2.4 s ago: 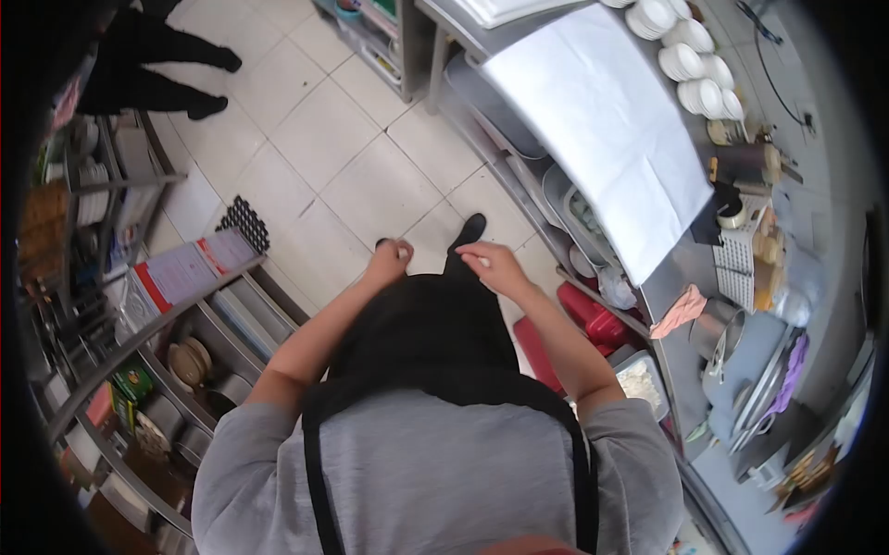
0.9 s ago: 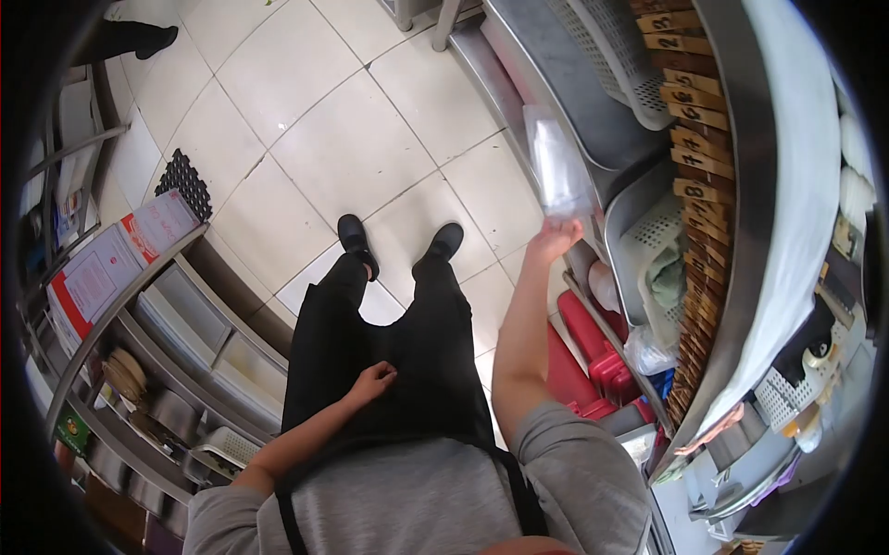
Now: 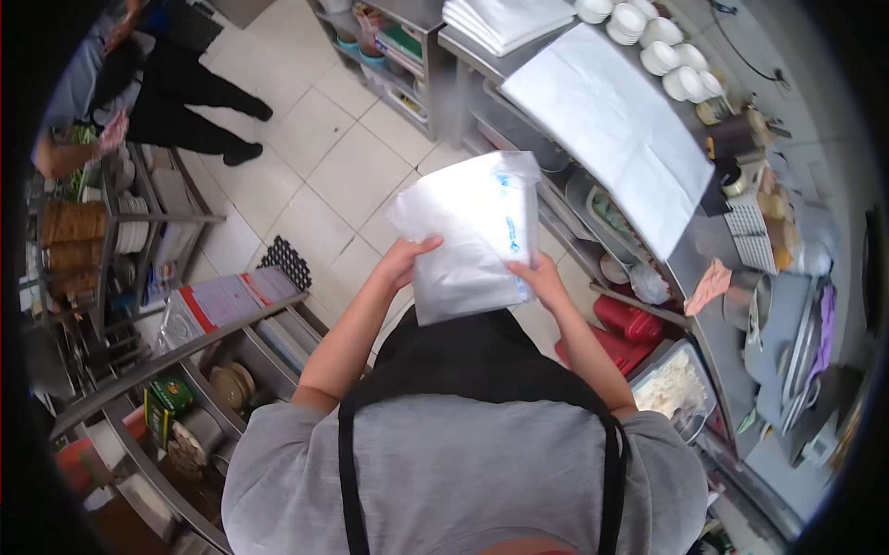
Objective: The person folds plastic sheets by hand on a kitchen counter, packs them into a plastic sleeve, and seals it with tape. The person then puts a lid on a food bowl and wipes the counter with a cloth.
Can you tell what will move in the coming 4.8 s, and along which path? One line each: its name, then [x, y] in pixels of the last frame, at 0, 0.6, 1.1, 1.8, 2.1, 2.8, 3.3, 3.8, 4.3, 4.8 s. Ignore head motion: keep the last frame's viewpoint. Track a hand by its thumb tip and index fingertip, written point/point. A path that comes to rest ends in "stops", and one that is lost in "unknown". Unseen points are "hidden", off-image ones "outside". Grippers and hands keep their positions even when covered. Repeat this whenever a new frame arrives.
pack of plastic bags with blue print: [469, 236] [512, 220] [802, 205] [820, 191] stops
large white plastic sheet: [614, 132] [614, 132] [614, 132] [614, 132] [614, 132] [628, 123] [672, 106] [633, 96] [689, 98] [731, 92]
left hand: [441, 233]/[441, 216] [472, 190]/[482, 178] [522, 120]/[525, 125] [628, 147]/[637, 126] [608, 186]/[646, 164] [624, 172]/[637, 157] [720, 93]/[705, 78] outside [671, 0]/outside [701, 6]/[704, 8]
right hand: [510, 259]/[507, 252] [533, 256]/[535, 239] [801, 225]/[801, 225] [763, 234]/[770, 227] [677, 242]/[690, 245] [712, 176]/[707, 174] [691, 150]/[675, 145] [749, 131]/[741, 121] [783, 175]/[774, 165] [798, 175]/[792, 173]

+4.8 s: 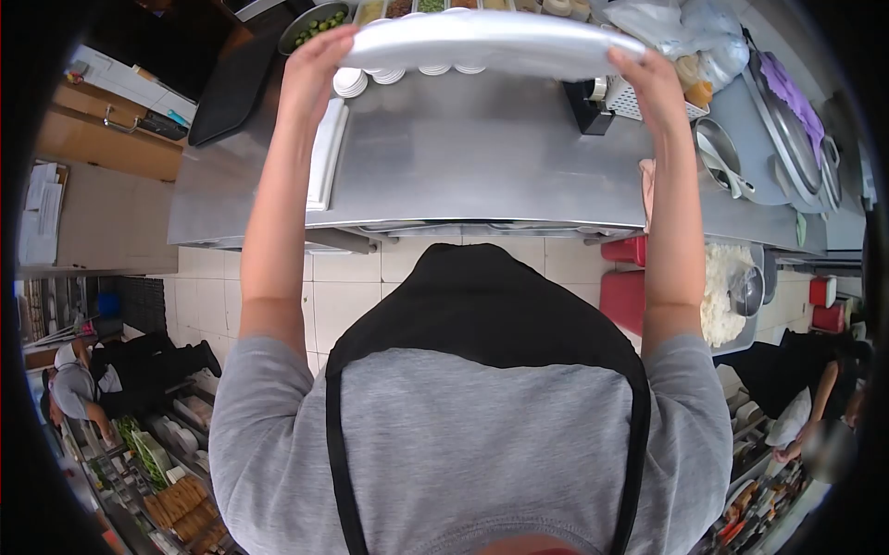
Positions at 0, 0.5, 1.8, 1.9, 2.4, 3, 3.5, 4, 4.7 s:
large white plastic sheet: [479, 44] [479, 157] [480, 150] [480, 150] [480, 150] [480, 142] [461, 104] [472, 169] [470, 147]
left hand: [349, 36]/[358, 26] [403, 191]/[400, 184] unknown
right hand: [613, 47]/[607, 49] [559, 182]/[564, 193] [491, 180]/[502, 153] [500, 182]/[511, 154] [524, 173]/[538, 145] [461, 170]/[457, 157] [531, 67]/[519, 71] [542, 177]/[518, 170] [530, 161]/[537, 169]

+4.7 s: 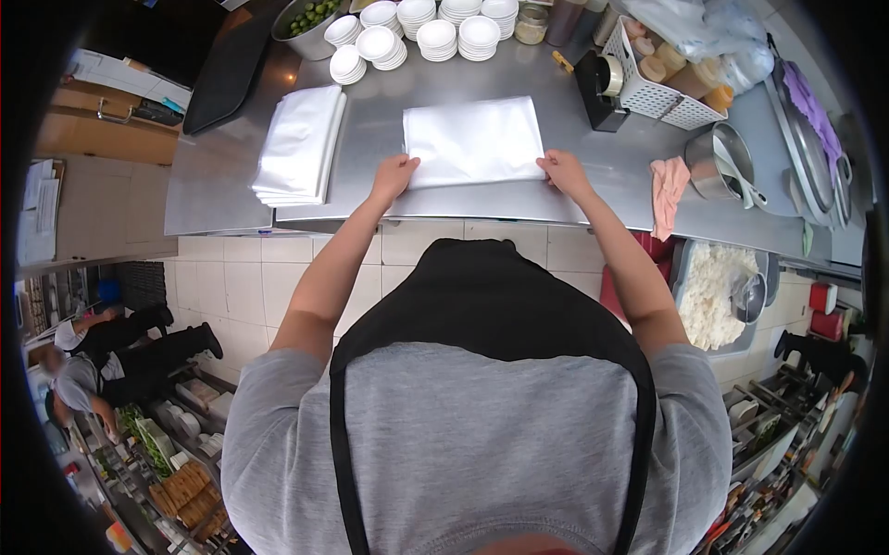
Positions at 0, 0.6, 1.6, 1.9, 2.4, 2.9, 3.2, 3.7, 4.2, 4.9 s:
large white plastic sheet: [474, 142] [471, 139] [471, 139] [441, 121] [307, 120] [292, 145] [293, 145] hidden hidden hidden
stack of folded plastic sheets: [300, 146] [300, 146] [300, 146] [300, 146] [300, 146] [300, 146] [300, 146] [308, 145] [295, 158] [453, 126]
left hand: [418, 157]/[412, 171] [414, 151]/[406, 147] [463, 155]/[441, 121] [484, 112]/[456, 98] [260, 120]/[264, 108] [274, 187]/[275, 178] [273, 184]/[278, 179] [287, 125]/[270, 140] [275, 156]/[289, 160] [434, 119]/[435, 120]
right hand: [537, 158]/[544, 167] [538, 139]/[551, 127] [518, 136]/[528, 128] [479, 111]/[477, 97] [415, 162]/[404, 136] [459, 181]/[456, 167] [409, 188]/[409, 178] [307, 127]/[323, 122] [296, 140]/[311, 131] [500, 109]/[513, 93]

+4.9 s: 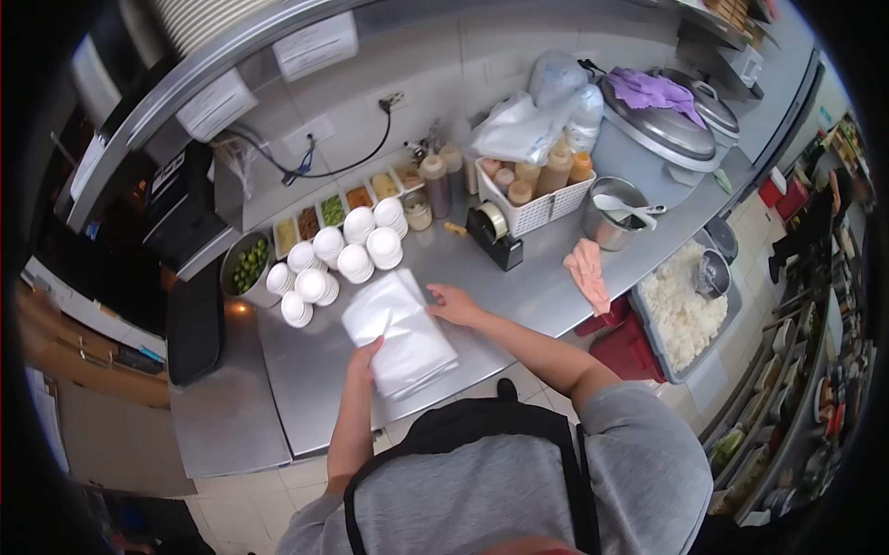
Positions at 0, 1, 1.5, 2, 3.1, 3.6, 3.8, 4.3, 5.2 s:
stack of folded plastic sheets: [400, 333] [405, 340] [405, 340] [405, 340] [405, 340] [405, 340] [405, 340] [398, 338] [473, 324]
clear plastic sleeve: [558, 80] [558, 80] [412, 195] [367, 293] [330, 346] [341, 351] [342, 353] [353, 356] [359, 363]
left hand: [383, 334]/[384, 332] [325, 341]/[329, 343] [397, 218]/[385, 201] [308, 324]/[310, 314] [270, 380]/[274, 379] [302, 361]/[281, 367] [315, 366]/[295, 371] [370, 360]/[352, 351] [331, 305]/[315, 306]
right hand: [427, 305]/[430, 285] [585, 24]/[578, 23] [439, 283]/[431, 275] [433, 286]/[426, 280] [425, 277]/[425, 273] [406, 300]/[418, 293] [406, 298]/[416, 295] [401, 304]/[408, 303] [492, 312]/[487, 298]

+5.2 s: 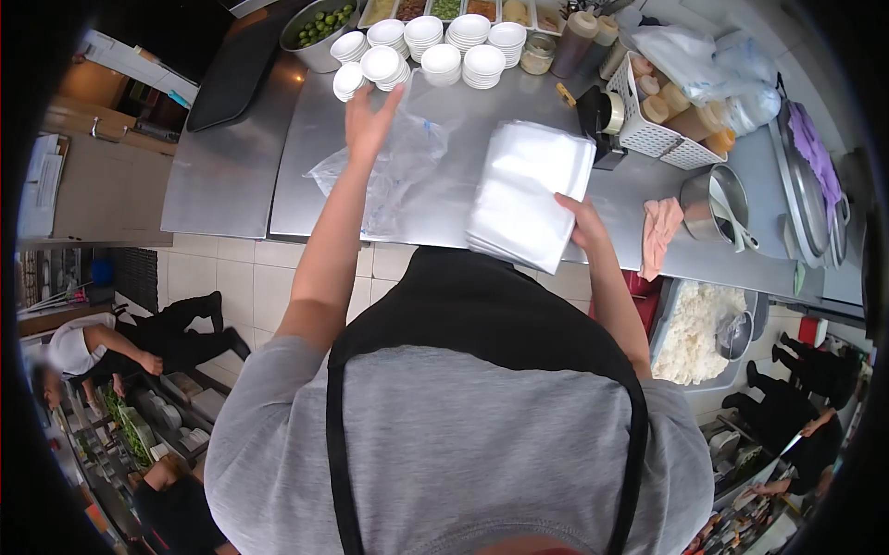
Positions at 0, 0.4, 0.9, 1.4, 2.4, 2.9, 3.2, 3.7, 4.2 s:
stack of folded plastic sheets: [529, 194] [571, 190] [534, 189] [521, 202] [510, 178] [504, 168] [495, 169] [486, 166] [457, 141]
clear plastic sleeve: [386, 164] [388, 177] [416, 143] [438, 122] [434, 111] [438, 120] [441, 123] [433, 116] [438, 125]
left hand: [391, 88]/[372, 83] [412, 127]/[429, 109] [469, 102]/[476, 83] [533, 119]/[543, 110] [472, 180]/[471, 166] [439, 190]/[434, 184] [450, 198]/[443, 199] [523, 134]/[516, 123] [447, 177]/[446, 157]
right hand: [557, 195]/[559, 179] [601, 196]/[592, 177] [560, 181]/[550, 147] [529, 168]/[514, 140] [529, 210]/[536, 195] [542, 199]/[533, 193] [521, 199]/[513, 190] [515, 203]/[527, 178] [481, 180]/[479, 162]

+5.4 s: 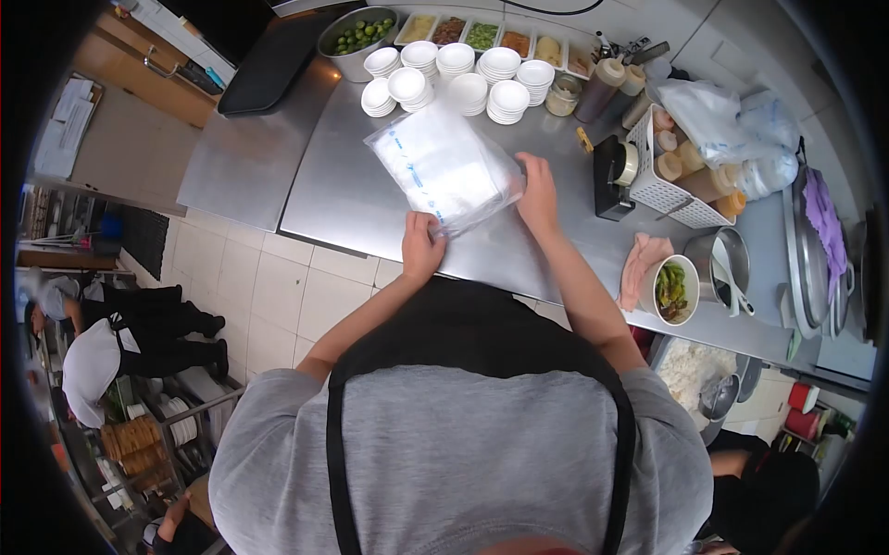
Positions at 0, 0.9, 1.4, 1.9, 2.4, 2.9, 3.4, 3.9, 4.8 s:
stack of folded plastic sheets: [444, 166] [441, 184] [497, 156] [488, 201] stops
clear plastic sleeve: [447, 169] [452, 154] [502, 154] [490, 217] [490, 215] [490, 215] [490, 215] [490, 215] [492, 201]
left hand: [439, 230]/[435, 219] [319, 110]/[318, 104] [363, 140]/[367, 140] [416, 279]/[420, 280] [482, 210]/[485, 181] [483, 217]/[488, 190] [431, 241]/[418, 214] [400, 278]/[397, 272] [443, 241]/[443, 241]
right hand: [526, 162]/[536, 149] [627, 98]/[613, 82] [643, 225]/[627, 220] [538, 326]/[532, 327] [494, 209]/[505, 181] [492, 213]/[506, 186] [536, 253]/[557, 230] [553, 329]/[555, 320] [514, 278]/[514, 271]

